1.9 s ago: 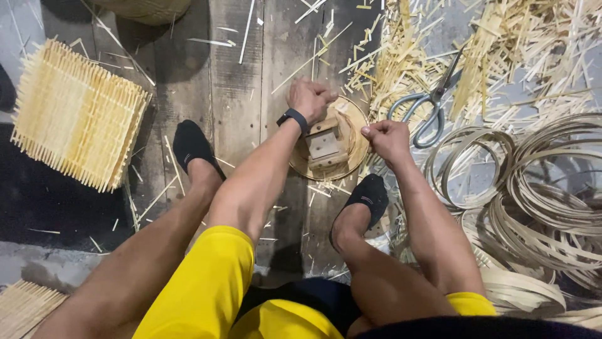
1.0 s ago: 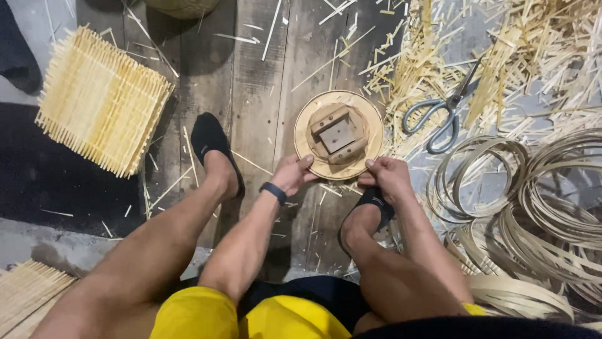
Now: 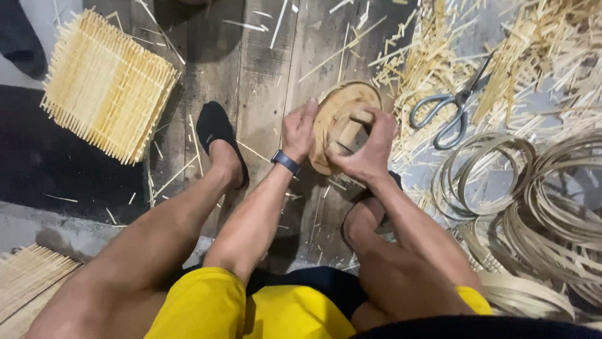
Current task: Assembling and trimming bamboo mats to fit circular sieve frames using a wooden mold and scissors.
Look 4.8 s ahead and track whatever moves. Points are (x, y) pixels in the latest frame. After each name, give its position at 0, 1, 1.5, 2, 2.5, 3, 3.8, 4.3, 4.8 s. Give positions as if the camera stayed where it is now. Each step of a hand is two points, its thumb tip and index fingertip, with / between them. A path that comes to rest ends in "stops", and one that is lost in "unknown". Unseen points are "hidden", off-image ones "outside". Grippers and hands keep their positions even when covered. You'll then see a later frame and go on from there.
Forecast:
round wooden mold with block handle: (348, 128) (432, 142) (422, 140) (396, 143) (342, 118) (346, 107) hidden hidden hidden
round woven bamboo sieve: (340, 124) outside hidden hidden hidden hidden hidden hidden hidden
woven bamboo mat: (110, 87) (110, 87) (110, 87) (110, 87) (110, 87) (100, 87) (360, 95) (345, 100) (351, 100)
left hand: (310, 103)/(317, 114) (252, 46)/(261, 39) unknown
right hand: (332, 147)/(367, 110) (430, 155)/(469, 128) (418, 156)/(459, 127) (398, 158)/(427, 122) (384, 129)/(380, 121) (382, 139)/(380, 135) (389, 122)/(394, 113) (437, 137)/(458, 132) (504, 172)/(507, 175)

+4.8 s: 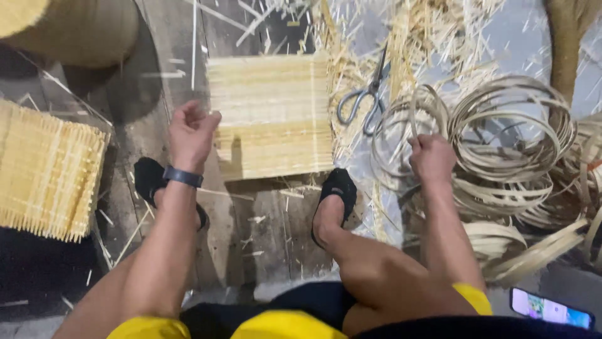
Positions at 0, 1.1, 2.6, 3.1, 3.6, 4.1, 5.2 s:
woven bamboo mat: (271, 116) (271, 116) (271, 116) (271, 116) (271, 116) (271, 116) (280, 137)
bamboo hoop: (428, 122) (303, 181) (274, 118) (270, 120) (272, 123) (275, 124) (279, 137)
left hand: (217, 116)/(197, 103) (253, 97)/(275, 148) (219, 116)/(220, 118) (225, 128)/(220, 124) (231, 129)/(224, 123) (230, 132)/(225, 126) (269, 83)/(265, 92)
right hand: (416, 138)/(420, 140) (280, 142)/(275, 136) (315, 108)/(319, 101) (314, 115)/(318, 109) (313, 114)/(316, 110) (314, 117)/(319, 110) (289, 88)/(292, 96)

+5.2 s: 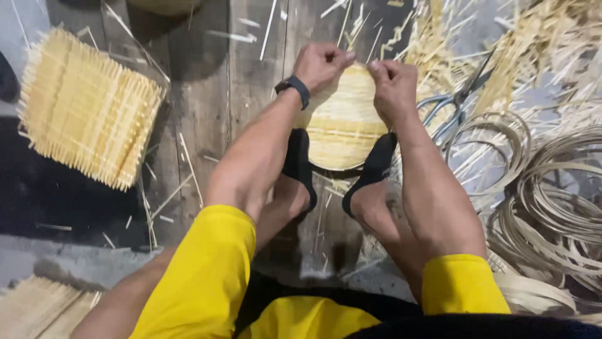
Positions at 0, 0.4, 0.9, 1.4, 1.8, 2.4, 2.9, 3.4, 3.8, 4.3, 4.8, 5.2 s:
round wooden mold with block handle: hidden hidden (327, 92) (333, 95) (340, 105) (345, 115) (347, 114) (342, 115) (343, 117) (343, 118) (341, 122) (338, 129)
woven bamboo mat: (344, 118) (342, 112) (329, 93) (334, 95) (341, 110) (343, 119) (344, 115) (341, 113) (341, 115) (336, 119) (341, 122) (338, 126)
large metal scissors: (457, 100) (457, 100) (457, 100) (456, 114) (440, 140) (404, 108) (405, 102) (403, 109) (402, 109) (402, 108) (392, 105) (386, 109)
left hand: (351, 57)/(342, 66) (355, 76)/(341, 69) (313, 130)/(308, 119) (352, 113)/(326, 63) (346, 143)/(358, 87) (356, 135)/(335, 81) (347, 150)/(363, 87) (350, 142)/(338, 80) (342, 148)/(354, 86) (368, 130)/(344, 90) (353, 147)/(360, 111) (336, 159)/(359, 132)
right hand: (372, 68)/(371, 77) (481, 102)/(487, 102) (423, 130)/(423, 133) (430, 131)/(453, 130) (417, 142)/(430, 145) (405, 124)/(425, 113) (410, 120)/(428, 112) (412, 124)/(425, 116) (405, 126)/(425, 115) (406, 124)/(426, 112) (396, 124)/(420, 109) (394, 123)/(415, 104)

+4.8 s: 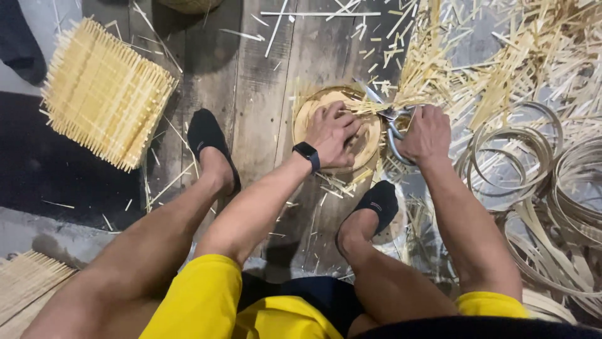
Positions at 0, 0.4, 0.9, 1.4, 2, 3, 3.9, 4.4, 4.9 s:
round wooden mold with block handle: (337, 129) (334, 135) (336, 120) (333, 124) (333, 125) (339, 136) (339, 131) (341, 123) (362, 121)
woven bamboo mat: (337, 129) (334, 133) (336, 120) (333, 124) (333, 125) (339, 134) (339, 130) (341, 123) (354, 106)
bamboo hoop: hidden hidden hidden hidden hidden (339, 134) (339, 130) (341, 123) (354, 108)
large metal scissors: (388, 114) (382, 118) (391, 110) (395, 118) (395, 115) (452, 97) stops
left hand: (347, 155)/(356, 119) (331, 165)/(356, 139) (347, 148)/(339, 95) (329, 156)/(353, 104) (316, 156)/(358, 118) (358, 91)/(353, 85) (301, 124)/(300, 125) (314, 146)/(319, 145) (338, 125)/(332, 106)
right hand: (395, 133)/(419, 118) (392, 132)/(413, 114) (395, 128)/(419, 118) (401, 133)/(422, 123) (403, 132)/(422, 117) (377, 126)/(380, 134) (373, 146)/(373, 149) (367, 151)/(367, 156) (359, 130)/(377, 118)

